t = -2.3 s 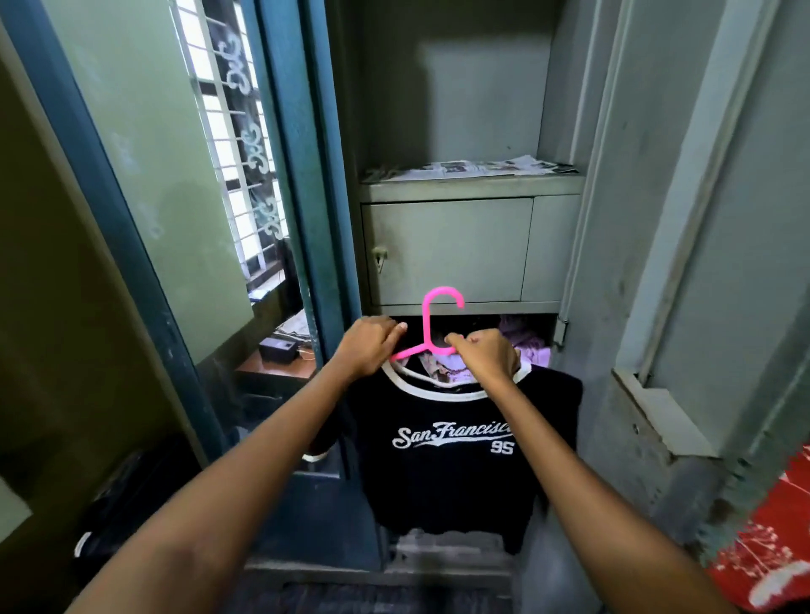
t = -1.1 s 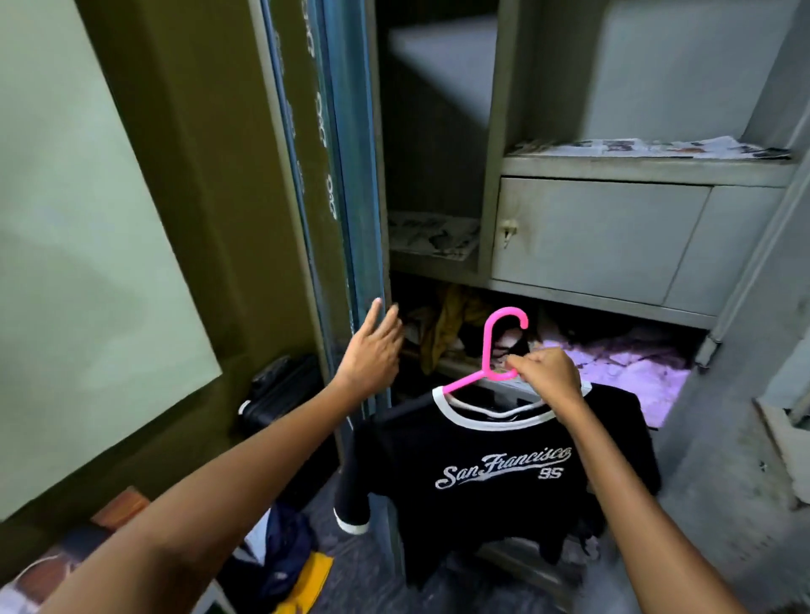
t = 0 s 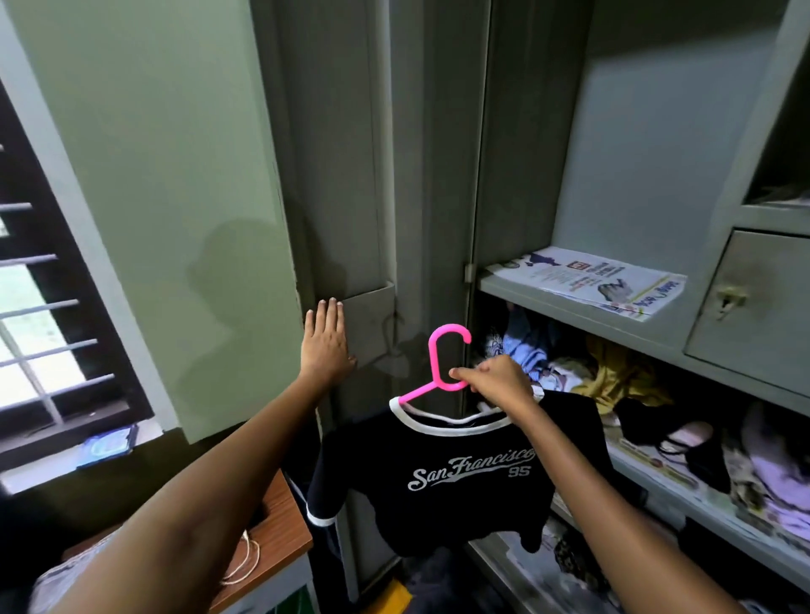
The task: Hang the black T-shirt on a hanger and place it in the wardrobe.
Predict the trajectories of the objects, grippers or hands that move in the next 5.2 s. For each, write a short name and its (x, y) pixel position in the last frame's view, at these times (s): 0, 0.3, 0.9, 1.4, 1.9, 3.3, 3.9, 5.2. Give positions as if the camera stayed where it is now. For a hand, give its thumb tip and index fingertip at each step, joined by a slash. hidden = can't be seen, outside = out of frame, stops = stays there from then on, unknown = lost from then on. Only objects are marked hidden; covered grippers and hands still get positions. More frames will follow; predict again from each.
black San Francisco T-shirt: (462, 484) (459, 472) (470, 475) (501, 464) (616, 501) outside outside outside
pink plastic hanger: (440, 382) (436, 379) (449, 375) (495, 361) (645, 353) outside outside outside
mirrored steel wardrobe door: (373, 279) (371, 272) (370, 273) (376, 254) (376, 254) hidden hidden hidden
left hand: (356, 354)/(336, 300) (345, 343)/(320, 289) (344, 344)/(324, 294) (440, 334)/(442, 337) (592, 351)/(592, 352) outside outside outside
right hand: (452, 370)/(475, 392) (445, 368)/(469, 386) (457, 365)/(489, 379) (502, 355)/(527, 381) (683, 393)/(696, 385) outside outside outside

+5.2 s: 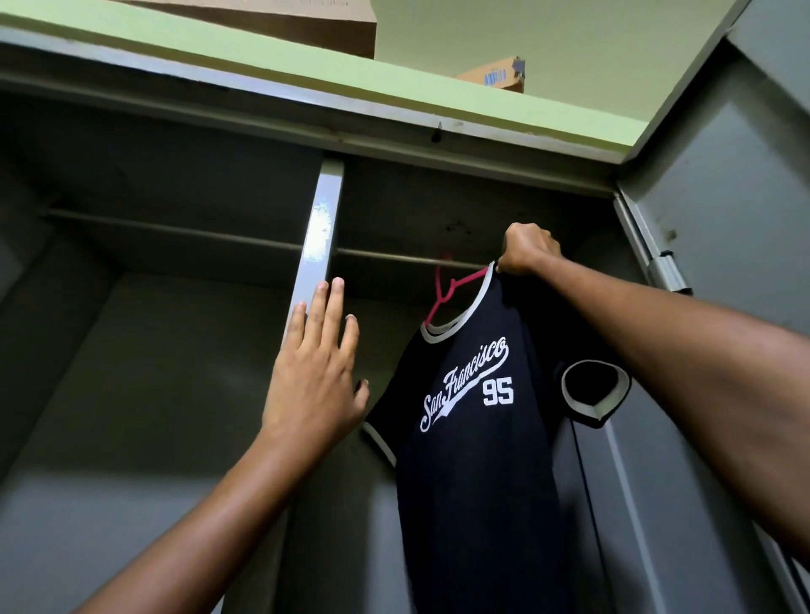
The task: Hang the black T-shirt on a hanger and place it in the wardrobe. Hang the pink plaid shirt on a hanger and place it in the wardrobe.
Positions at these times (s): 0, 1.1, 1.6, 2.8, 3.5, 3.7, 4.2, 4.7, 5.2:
black San Francisco T-shirt: (481, 437) (595, 464) (606, 485) hidden hidden hidden hidden hidden hidden
pink plastic hanger: (445, 294) (542, 306) (546, 310) hidden hidden hidden hidden hidden hidden
left hand: (371, 379)/(354, 308) (370, 362)/(349, 289) (368, 367)/(343, 298) unknown
right hand: (501, 264)/(508, 255) (599, 294)/(606, 291) (575, 314)/(591, 282) unknown

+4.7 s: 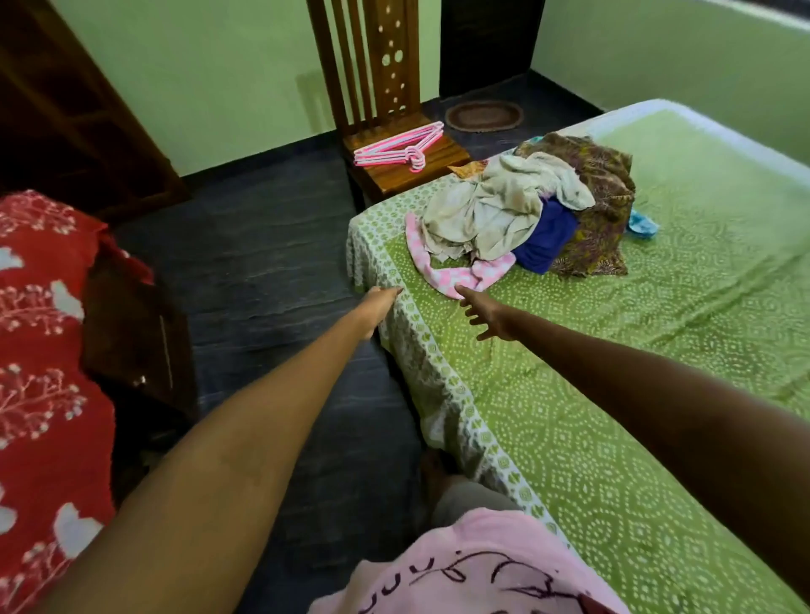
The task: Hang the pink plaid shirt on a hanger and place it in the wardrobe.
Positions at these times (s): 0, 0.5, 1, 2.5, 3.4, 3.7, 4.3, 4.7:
pink and white checkered shirt: (449, 275) (449, 275) (449, 275) (511, 151) (487, 102) (483, 100) (470, 23) (456, 25)
left hand: (401, 284)/(392, 292) (412, 197)/(404, 208) (451, 192)/(446, 195) (506, 128)/(514, 127) (530, 42)/(529, 57) (517, 49)/(519, 51) outside outside
right hand: (456, 283)/(459, 300) (460, 210)/(460, 233) (490, 215)/(489, 231) (540, 88)/(554, 101) (536, 33)/(521, 36) (562, 44)/(552, 41) (491, 97)/(491, 86) (494, 45)/(496, 49)

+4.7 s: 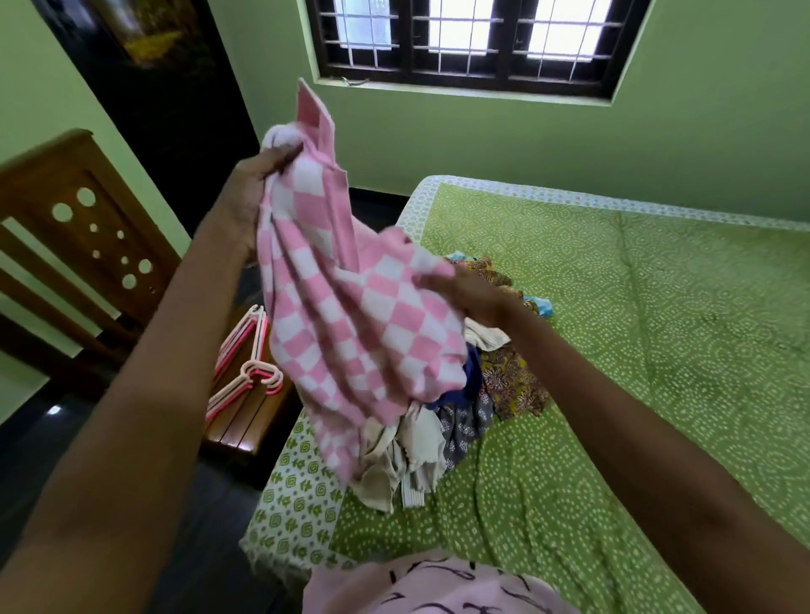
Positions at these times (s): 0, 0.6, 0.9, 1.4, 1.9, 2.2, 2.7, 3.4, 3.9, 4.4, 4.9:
pink and white checkered shirt: (361, 317) (395, 310) (409, 345) (409, 359) (409, 356) (402, 360) (376, 413) (394, 421) (416, 402) stops
left hand: (321, 137)/(324, 159) (325, 192)/(331, 187) (336, 258)/(344, 244) (328, 293)/(331, 283) (345, 306)/(334, 284) (310, 279)/(313, 271) (299, 358)/(289, 380) (337, 359)/(325, 359) (296, 385)/(297, 377) (202, 389)/(197, 383) (191, 391)/(189, 387)
right hand: (407, 294)/(401, 289) (434, 260)/(428, 255) (441, 345)/(432, 321) (483, 312)/(487, 295) (491, 285)/(501, 300) (467, 308)/(478, 315) (477, 411)/(457, 399) (454, 370)/(464, 373) (351, 379)/(353, 379) (252, 368)/(261, 367) (269, 361)/(274, 363)

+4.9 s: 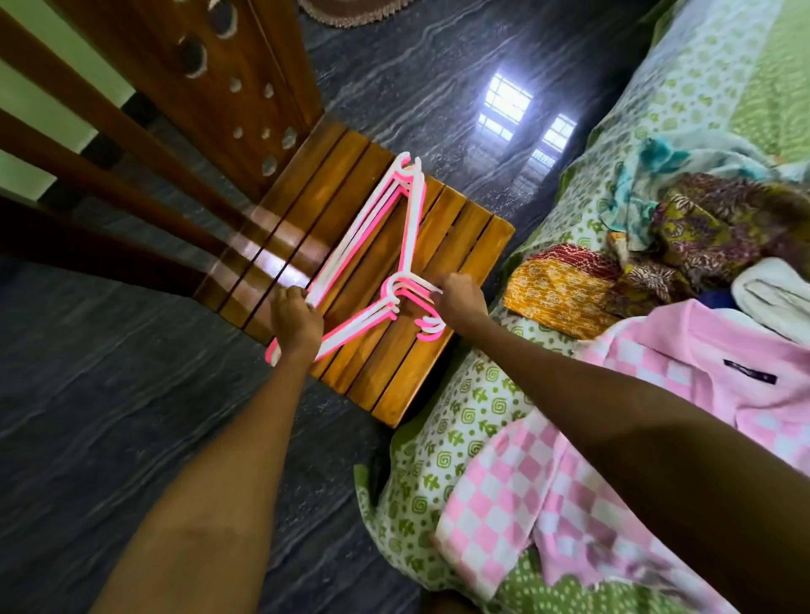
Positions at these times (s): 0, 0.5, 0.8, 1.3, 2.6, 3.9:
pink and white checkered shirt: (683, 449) (683, 449) (683, 449) (657, 463) (671, 484) (653, 468)
white plastic hanger: (386, 281) (455, 291) (649, 343) outside (737, 385) (672, 338)
left hand: (305, 306)/(299, 293) (370, 332)/(373, 326) (564, 408)/(554, 401) (700, 379)/(695, 362) (733, 374)/(734, 357) outside
right hand: (436, 291)/(440, 292) (523, 294)/(504, 295) (686, 379)/(683, 385) outside (804, 423)/(787, 400) (778, 401)/(800, 403)

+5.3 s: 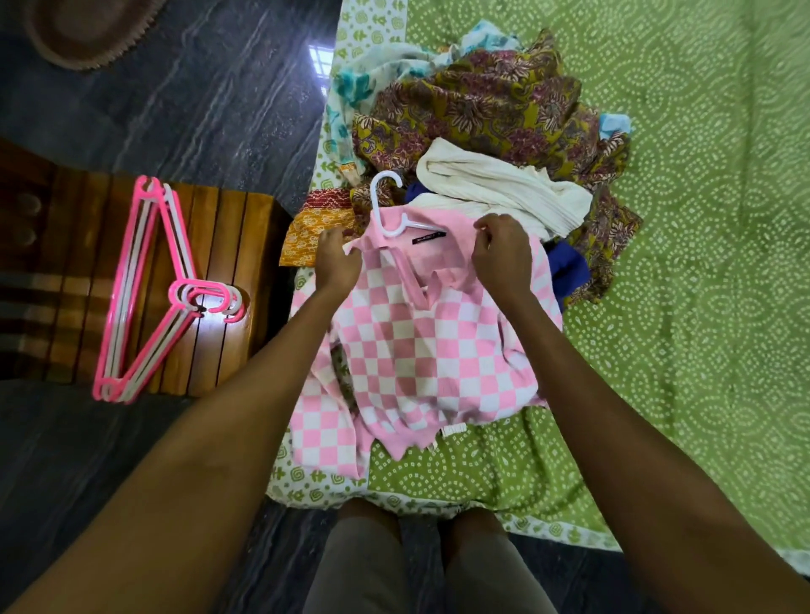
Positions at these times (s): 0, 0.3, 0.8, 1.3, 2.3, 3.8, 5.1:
pink and white checkered shirt: (430, 332) (429, 325) (429, 339) (479, 403) outside (773, 330) outside
white plastic hanger: (399, 228) (393, 232) (420, 222) (501, 250) hidden hidden hidden
left hand: (354, 247)/(343, 232) (396, 239)/(380, 232) (350, 264)/(357, 232) (485, 238)/(480, 229) unknown
right hand: (485, 236)/(479, 228) (425, 233)/(410, 217) (439, 220)/(449, 229) (539, 250)/(560, 268) unknown

